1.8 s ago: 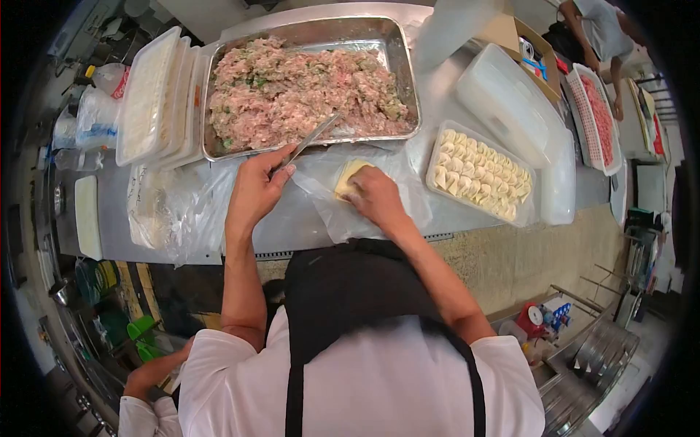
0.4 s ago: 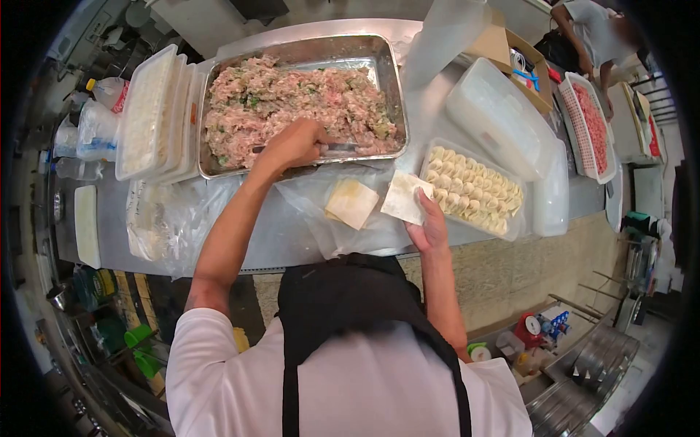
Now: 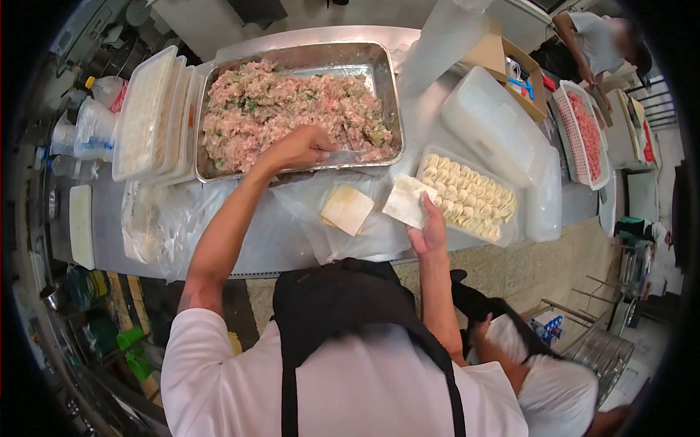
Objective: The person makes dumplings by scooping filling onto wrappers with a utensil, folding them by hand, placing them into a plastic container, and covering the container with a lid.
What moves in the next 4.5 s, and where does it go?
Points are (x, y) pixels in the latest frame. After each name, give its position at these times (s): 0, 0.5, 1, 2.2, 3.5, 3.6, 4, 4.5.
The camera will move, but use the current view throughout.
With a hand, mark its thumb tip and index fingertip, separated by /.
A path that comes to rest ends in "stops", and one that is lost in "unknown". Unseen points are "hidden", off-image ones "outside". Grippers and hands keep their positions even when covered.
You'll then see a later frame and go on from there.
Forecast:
flat metal spreader: (326, 157) (335, 180) (332, 156) (385, 185) (341, 171) (341, 170) (332, 172) (299, 177)
square dumpling wrapper: (409, 201) (404, 179) (419, 183) (422, 175) (508, 217) (510, 217) (501, 215) hidden
left hand: (321, 158)/(336, 151) (316, 192)/(336, 179) (319, 156)/(328, 151) (361, 203)/(380, 192) (305, 200)/(320, 175) (305, 200)/(320, 176) (301, 201)/(311, 177) (288, 201)/(290, 178)
right hand: (426, 193)/(413, 181) (425, 171)/(409, 160) (443, 175)/(428, 162) (441, 170)/(427, 155) (508, 218)/(514, 216) (506, 218)/(515, 211) (497, 220)/(509, 213) (344, 219)/(346, 211)

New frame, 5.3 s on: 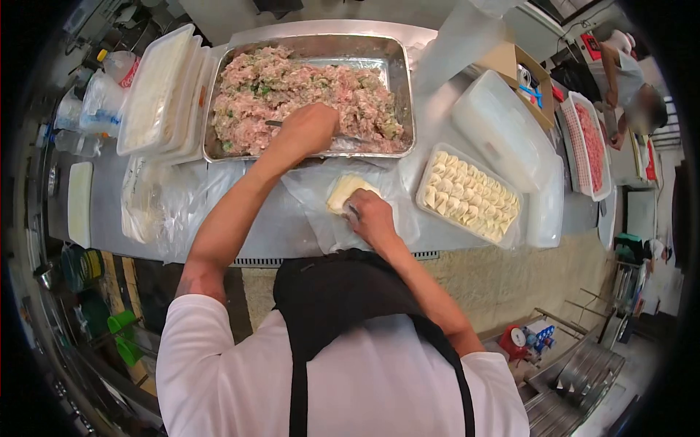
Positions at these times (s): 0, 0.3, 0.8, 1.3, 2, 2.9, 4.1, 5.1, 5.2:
flat metal spreader: (335, 135) (337, 143) (320, 139) (348, 173) (371, 179) (361, 143) (386, 168) (362, 154) (362, 153)
square dumpling wrapper: (349, 191) (350, 192) (348, 190) (353, 196) (414, 166) (438, 176) (438, 154) (523, 224) (523, 225)
left hand: (327, 133)/(327, 131) (326, 141)/(338, 137) (311, 145)/(315, 139) (353, 194)/(342, 192) (350, 193)/(363, 183) (343, 145)/(352, 140) (357, 181)/(375, 171) (324, 178)/(341, 160) (323, 180)/(339, 160)
right hand: (351, 213)/(351, 206) (355, 211)/(352, 208) (347, 209)/(350, 205) (360, 196)/(360, 195) (429, 163)/(413, 151) (453, 175)/(442, 162) (441, 172)/(430, 146) (517, 225)/(523, 223) (517, 225)/(526, 220)

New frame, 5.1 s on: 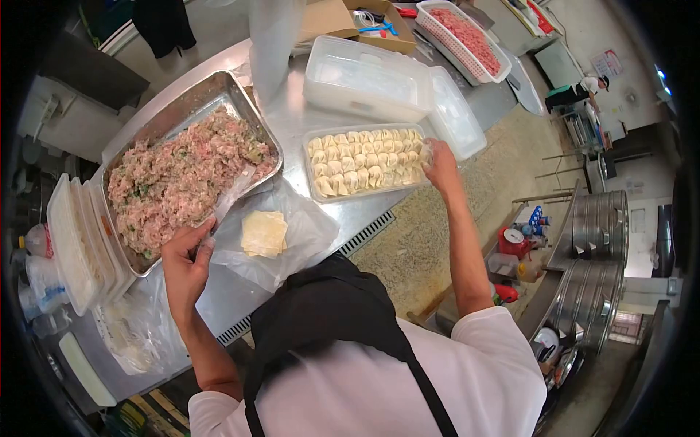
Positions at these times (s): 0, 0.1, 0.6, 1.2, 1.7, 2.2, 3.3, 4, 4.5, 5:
flat metal spreader: (225, 203) (224, 202) (215, 212) (204, 229) (187, 237) (216, 190) (229, 194) (214, 198) (241, 189) (262, 202)
square dumpling wrapper: (264, 234) (264, 234) (264, 234) (264, 234) (252, 234) (319, 209) (291, 180) (305, 168) (298, 174) (300, 162)
left hand: (210, 244)/(211, 221) (210, 246)/(210, 222) (205, 250)/(202, 227) (205, 257)/(197, 236) (188, 259)/(184, 241) (208, 195)/(209, 191) (219, 222)/(227, 199) (202, 213)/(212, 197) (226, 214)/(235, 192) (246, 227)/(254, 207)
right hand: (425, 156)/(430, 151) (425, 156)/(431, 146) (426, 158)/(424, 149) (324, 200)/(322, 192) (255, 235)/(259, 232) (336, 182)/(311, 185) (309, 162)/(291, 159) (320, 152)/(303, 147) (316, 159)/(298, 155) (316, 151)/(295, 146)

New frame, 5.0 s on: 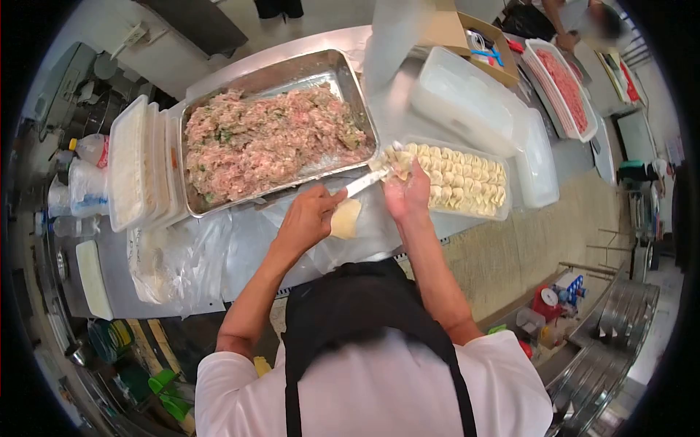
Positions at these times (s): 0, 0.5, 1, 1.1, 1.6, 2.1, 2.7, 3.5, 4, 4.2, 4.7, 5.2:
flat metal spreader: (354, 188) (332, 163) (306, 161) (321, 164) (350, 180) (348, 183) (314, 174) (306, 184) (269, 189) (267, 190) (301, 164) (305, 170)
square dumpling wrapper: (396, 162) (414, 167) (403, 169) (406, 169) (386, 166) (382, 160) (475, 181) (479, 198) hidden hidden hidden hidden
square dumpling wrapper: (345, 219) (345, 219) (345, 219) (345, 219) (345, 219) (345, 219) (345, 219) (345, 219) (326, 211) (324, 212) (328, 212) (379, 198)
left hand: (329, 206)/(345, 189) (311, 176)/(330, 166) (294, 173)/(312, 159) (294, 176)/(313, 161) (321, 198)/(341, 181) (321, 203)/(339, 186) (282, 207)/(296, 185) (279, 217)/(287, 195) (258, 215)/(263, 200) (249, 209)/(254, 197) (289, 173)/(289, 172) (291, 175)/(295, 172)
right hand: (415, 156)/(396, 145) (434, 160)/(421, 148) (425, 160)/(408, 150) (427, 160)/(410, 149) (409, 159)/(390, 150) (409, 163)/(387, 143) (467, 174)/(462, 180) (466, 204)/(477, 193) (323, 225)/(324, 216) (324, 222)/(329, 216) (330, 223)/(332, 217) (401, 187)/(381, 183)

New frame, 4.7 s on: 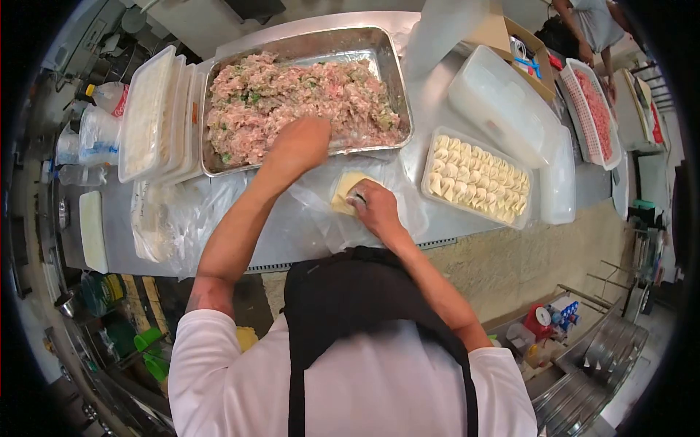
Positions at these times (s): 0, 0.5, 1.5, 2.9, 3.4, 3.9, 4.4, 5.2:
flat metal spreader: (332, 135) (335, 143) (363, 168) (361, 162) (381, 162) (367, 169) (344, 141) (344, 148)
square dumpling wrapper: (350, 190) (405, 184) (407, 152) (411, 147) (416, 142) (411, 172) (530, 191) (506, 203)
left hand: (318, 142)/(318, 141) (319, 145)/(323, 143) (333, 184)/(350, 167) (333, 175)/(350, 164) (357, 180)/(374, 166) (327, 184)/(349, 168) (309, 177)/(322, 152) (314, 175)/(323, 151)
right hand: (351, 201)/(354, 196) (431, 177)/(410, 169) (426, 144)/(407, 131) (429, 140)/(411, 129) (435, 137)/(418, 123) (394, 166)/(397, 159) (535, 176)/(521, 186) (499, 205)/(510, 194)

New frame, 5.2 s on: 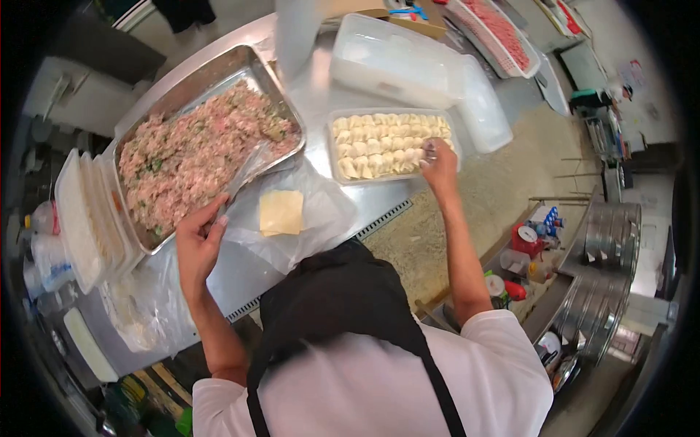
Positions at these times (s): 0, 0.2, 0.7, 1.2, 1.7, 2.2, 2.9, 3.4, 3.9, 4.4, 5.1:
flat metal spreader: (238, 181) (229, 186) (196, 217) (226, 168) (196, 180) (213, 178) (240, 175) (270, 187) (265, 172) (237, 175) (243, 175)
square dumpling wrapper: (281, 212) (281, 212) (265, 216) (313, 187) (341, 182) (341, 178) (307, 157) (302, 149) (290, 136) (358, 150) (442, 160)
left hand: (223, 219)/(221, 193) (218, 227)/(214, 200) (203, 231)/(196, 209) (213, 182)/(220, 166) (237, 163)/(236, 161) (215, 175)/(219, 167) (230, 200)/(238, 178) (251, 212)/(262, 193) (245, 209)/(255, 183) (219, 216)/(221, 188) (225, 216)/(226, 191)
right hand: (423, 160)/(428, 145) (416, 160)/(419, 143) (272, 222)/(271, 213) (327, 169)/(314, 168) (362, 164)/(339, 161) (357, 160)/(338, 153) (327, 140)/(307, 135) (317, 131)/(298, 128) (310, 163)/(305, 132) (342, 146)/(342, 155) (437, 163)/(445, 151)

